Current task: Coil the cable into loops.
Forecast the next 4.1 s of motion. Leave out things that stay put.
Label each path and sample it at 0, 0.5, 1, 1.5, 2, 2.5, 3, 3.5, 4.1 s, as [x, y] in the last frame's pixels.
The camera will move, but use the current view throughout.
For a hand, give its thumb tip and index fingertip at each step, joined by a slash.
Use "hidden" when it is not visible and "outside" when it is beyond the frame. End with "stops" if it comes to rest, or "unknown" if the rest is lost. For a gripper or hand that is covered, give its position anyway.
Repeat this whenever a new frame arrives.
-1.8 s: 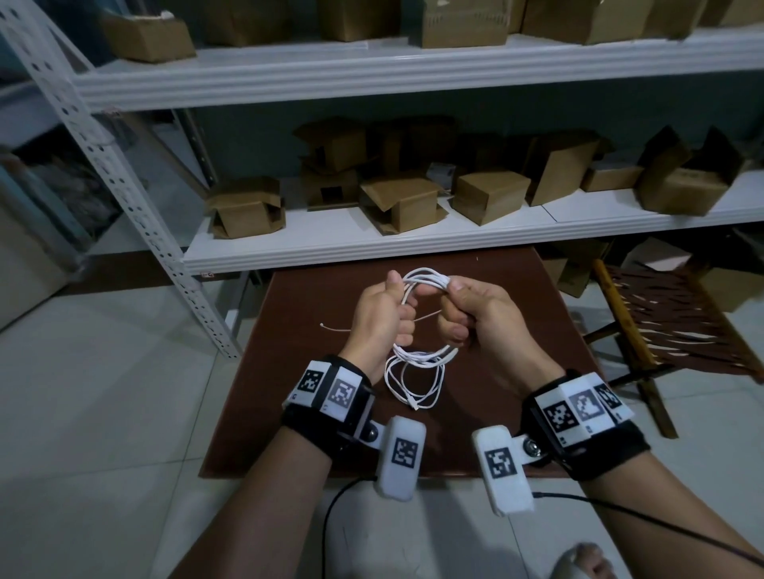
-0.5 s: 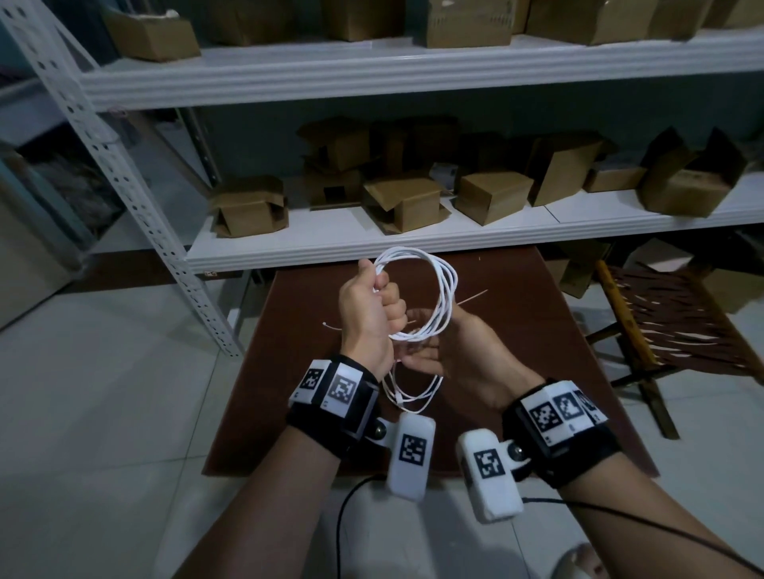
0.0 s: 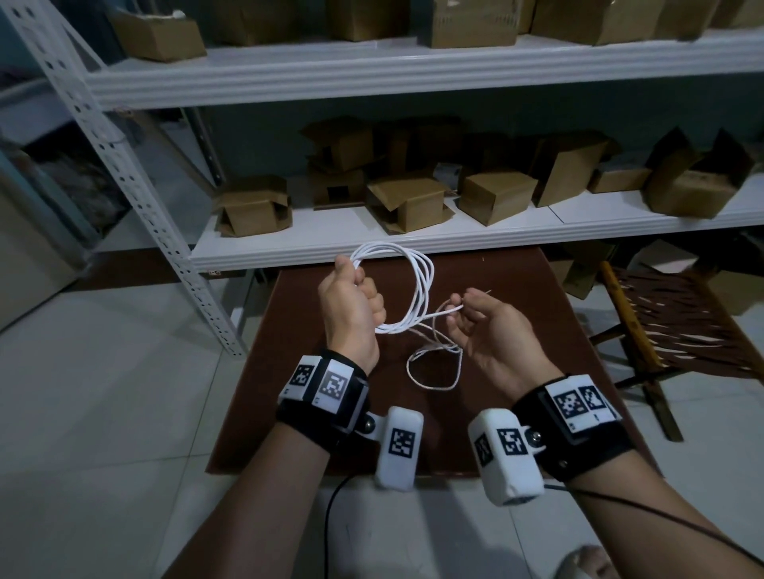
white cable: [399, 293] [400, 295] [426, 313] [395, 285] [393, 284] [412, 296] [419, 298] [436, 318] [428, 325]
left hand: [339, 258]/[357, 280] [340, 257]/[357, 280] [382, 262]/[388, 290] [335, 249]/[355, 274] [333, 257]/[356, 279] [357, 264]/[375, 286] [366, 261]/[384, 287] [410, 273]/[417, 301] [424, 290]/[429, 307]
right hand: [462, 299]/[462, 288] [489, 291]/[494, 269] [471, 278]/[471, 255] [472, 288]/[474, 278] [458, 280]/[418, 296] [420, 309]/[417, 288] [443, 289]/[429, 279] [440, 282]/[456, 314] [434, 284]/[448, 328]

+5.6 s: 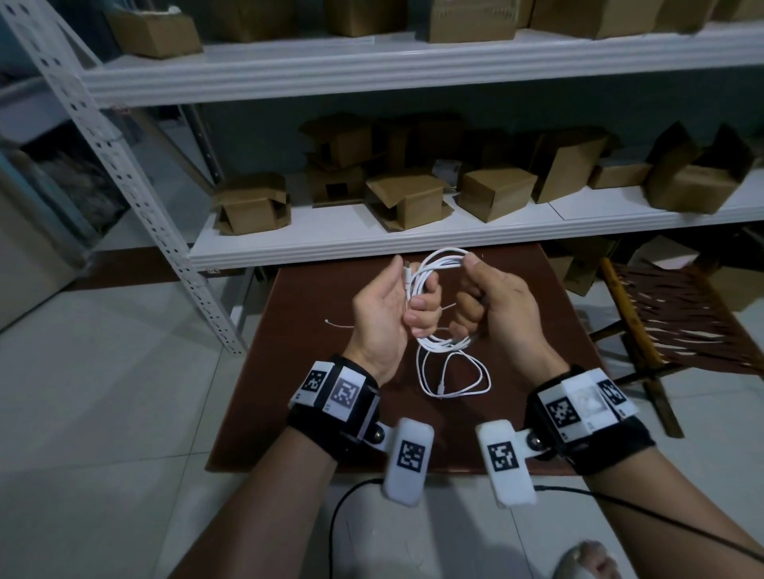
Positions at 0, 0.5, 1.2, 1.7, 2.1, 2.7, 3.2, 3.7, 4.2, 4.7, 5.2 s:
white cable: [442, 304] [435, 307] [407, 284] [394, 285] [404, 293] [419, 303] [426, 312] [432, 323] [435, 328] [437, 328] [438, 321]
left hand: [401, 257]/[433, 286] [402, 265]/[413, 290] [354, 255]/[371, 278] [338, 256]/[356, 276] [348, 261]/[364, 280] [372, 261]/[386, 281] [390, 262]/[400, 288] [407, 271]/[418, 307] [415, 274]/[419, 313] [412, 274]/[420, 310] [412, 270]/[418, 303]
right hand: [467, 257]/[484, 294] [453, 263]/[459, 299] [444, 302]/[443, 322] [471, 276]/[463, 278] [461, 271]/[446, 260] [444, 274]/[431, 255] [454, 277]/[431, 265] [450, 281]/[429, 296] [455, 282]/[439, 315] [455, 285]/[436, 300] [457, 278]/[438, 289]

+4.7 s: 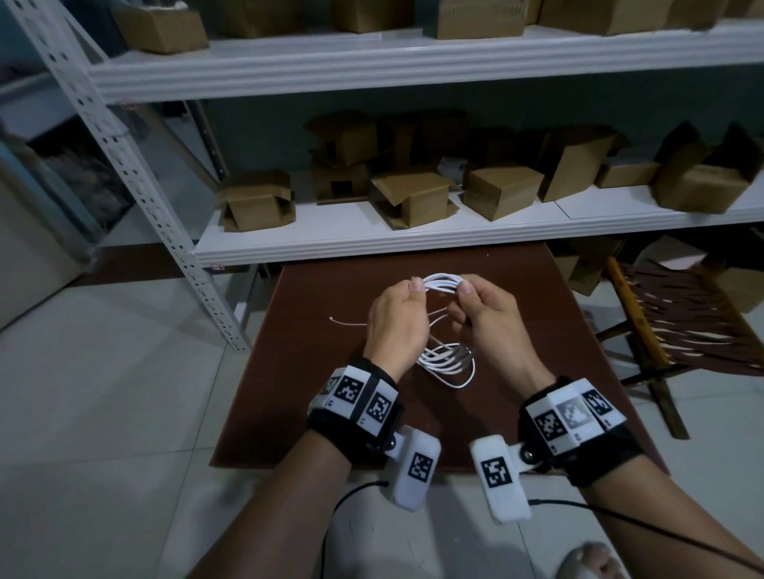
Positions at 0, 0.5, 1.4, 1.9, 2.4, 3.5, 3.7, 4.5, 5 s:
white cable: [443, 326] [444, 319] [439, 323] [432, 306] [415, 287] [403, 278] [404, 279] [431, 310] [439, 321]
left hand: [418, 271]/[426, 307] [419, 267]/[424, 300] [408, 271]/[419, 301] [386, 258]/[403, 287] [357, 257]/[381, 280] [342, 254]/[367, 277] [341, 254]/[368, 277] [391, 256]/[398, 286] [410, 263]/[416, 294]
right hand: [461, 283]/[442, 298] [464, 276]/[445, 287] [459, 278]/[439, 291] [467, 270]/[437, 295] [458, 279]/[415, 317] [455, 282]/[450, 286] [470, 276]/[446, 282] [474, 267]/[449, 261] [455, 272]/[435, 257]

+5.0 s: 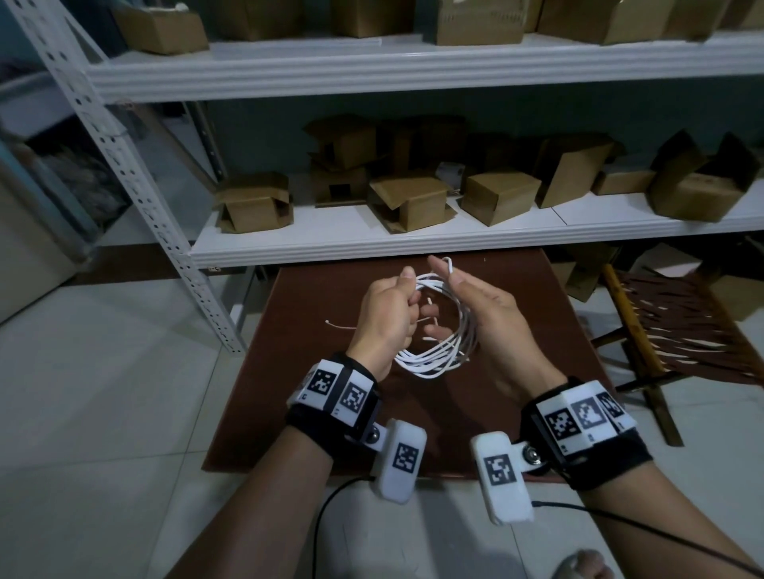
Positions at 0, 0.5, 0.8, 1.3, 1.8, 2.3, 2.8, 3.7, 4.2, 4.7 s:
white cable: [434, 326] [434, 329] [433, 332] [434, 346] [436, 347] [435, 345] [444, 341] [455, 333] [455, 337] [449, 336]
left hand: [406, 267]/[412, 298] [413, 269]/[415, 301] [418, 271]/[418, 304] [429, 277]/[423, 318] [431, 311]/[436, 313] [430, 308]/[432, 324] [426, 307]/[424, 311] [462, 286]/[449, 312] [450, 280]/[446, 314] [445, 271]/[438, 314]
right hand: [451, 277]/[431, 262] [456, 279]/[429, 295] [455, 283]/[434, 268] [448, 299]/[442, 329] [448, 287]/[456, 331] [440, 283]/[446, 333] [452, 279]/[456, 325] [474, 264]/[476, 319] [470, 273]/[485, 323] [465, 273]/[479, 320]

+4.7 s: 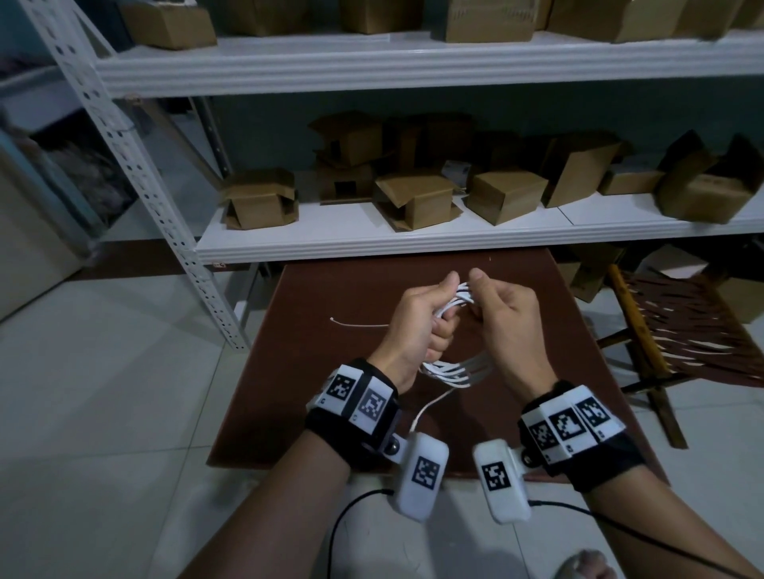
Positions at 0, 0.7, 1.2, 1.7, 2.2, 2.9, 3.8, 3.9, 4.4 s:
white cable: [457, 334] [440, 305] [401, 284] [398, 291] [402, 293] [383, 282] [389, 280] [392, 281] [419, 289]
left hand: [454, 269]/[447, 312] [400, 254]/[413, 290] [342, 260]/[364, 283] [340, 263]/[359, 285] [346, 264]/[365, 286] [325, 269]/[342, 283] [322, 253]/[347, 275] [327, 251]/[352, 275] [364, 245]/[377, 277]
right hand: [474, 271]/[488, 318] [496, 258]/[456, 292] [447, 289]/[408, 315] [473, 292]/[453, 290] [474, 284]/[452, 285] [448, 308]/[428, 316] [462, 282]/[440, 274] [464, 280]/[442, 271] [466, 272]/[455, 247]

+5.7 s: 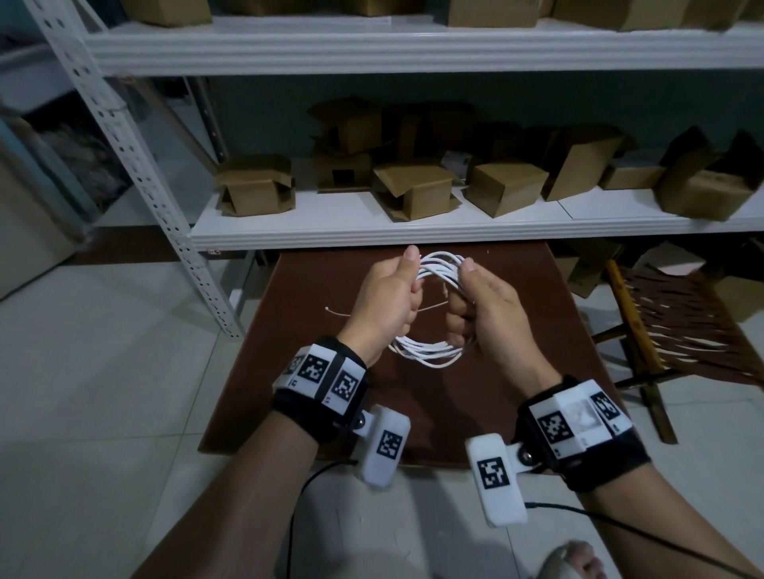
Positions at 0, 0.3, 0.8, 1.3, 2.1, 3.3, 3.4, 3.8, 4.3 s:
white cable: [433, 309] [434, 312] [438, 315] [441, 311] [442, 307] [445, 324] [447, 322] [444, 319] [439, 319]
left hand: [410, 243]/[413, 284] [412, 248]/[426, 277] [419, 251]/[430, 293] [449, 278]/[445, 298] [434, 282]/[444, 283] [459, 283]/[430, 302] [457, 306]/[428, 302] [446, 296]/[437, 301] [438, 286]/[417, 305]
right hand: [462, 263]/[461, 289] [470, 258]/[445, 295] [464, 261]/[451, 302] [470, 258]/[458, 300] [469, 250]/[458, 294] [455, 308]/[483, 312] [457, 311]/[475, 313] [455, 306]/[459, 309] [446, 288]/[449, 303]

